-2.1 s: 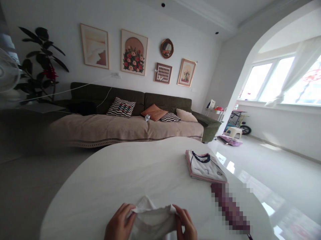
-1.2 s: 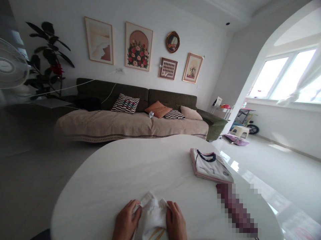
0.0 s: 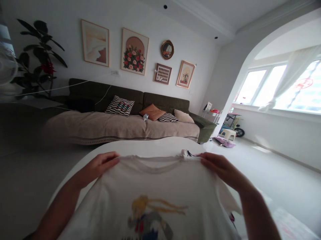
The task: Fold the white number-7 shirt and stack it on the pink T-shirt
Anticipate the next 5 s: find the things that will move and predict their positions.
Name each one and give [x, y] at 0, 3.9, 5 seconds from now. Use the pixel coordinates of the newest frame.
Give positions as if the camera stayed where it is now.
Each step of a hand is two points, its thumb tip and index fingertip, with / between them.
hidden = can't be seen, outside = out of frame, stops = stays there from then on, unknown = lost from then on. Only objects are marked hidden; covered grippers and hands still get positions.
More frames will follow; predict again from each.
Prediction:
white T-shirt with cartoon print: [153, 210] [145, 183] [145, 183]
left hand: [122, 156]/[121, 158] [137, 199]/[139, 186] [137, 165]/[132, 158]
right hand: [202, 158]/[202, 164] [124, 215]/[123, 217] [161, 165]/[161, 160]

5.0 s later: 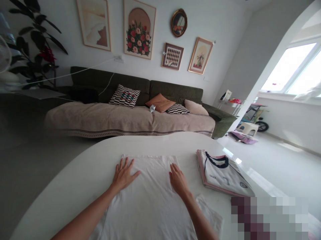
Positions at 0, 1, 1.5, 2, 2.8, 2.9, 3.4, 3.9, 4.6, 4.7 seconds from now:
white T-shirt with cartoon print: [149, 200] [149, 207] [149, 210] [146, 212] outside outside [179, 229] outside [146, 204] [146, 204]
left hand: [139, 171]/[133, 160] [123, 164]/[120, 161] [80, 233]/[81, 224] [69, 239]/[73, 230] [160, 192]/[160, 192] [161, 167]/[161, 166] [106, 105]/[97, 116] unknown
right hand: [171, 173]/[171, 165] outside [84, 238]/[87, 232] outside [172, 228]/[181, 197] outside/[168, 209] [307, 174]/[293, 167] outside [174, 210]/[175, 193] [174, 223]/[177, 202]

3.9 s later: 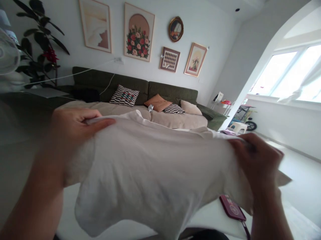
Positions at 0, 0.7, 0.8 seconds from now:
white T-shirt with cartoon print: [158, 175] [147, 178] [147, 178]
right hand: [228, 139]/[233, 143] [168, 181]/[168, 171] [167, 189]/[170, 178]

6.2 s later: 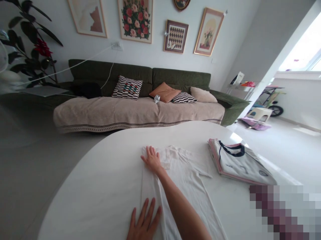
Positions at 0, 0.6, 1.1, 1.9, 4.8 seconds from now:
white T-shirt with cartoon print: [176, 192] [180, 199] [170, 200] [165, 203] [165, 204]
right hand: [143, 157]/[148, 148] [204, 166]/[207, 166] [173, 151]/[171, 147] [199, 232]/[194, 230] [171, 173]/[173, 160]

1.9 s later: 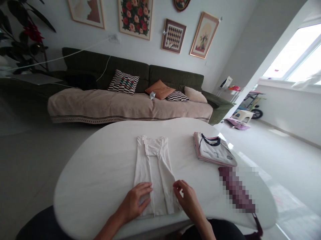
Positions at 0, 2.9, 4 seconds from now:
white T-shirt with cartoon print: [154, 175] [154, 176] [155, 194]
left hand: [149, 199]/[154, 191] [153, 216]/[165, 210] [122, 238]/[135, 228]
right hand: [176, 190]/[173, 189] [160, 155]/[163, 146] [184, 234]/[177, 226]

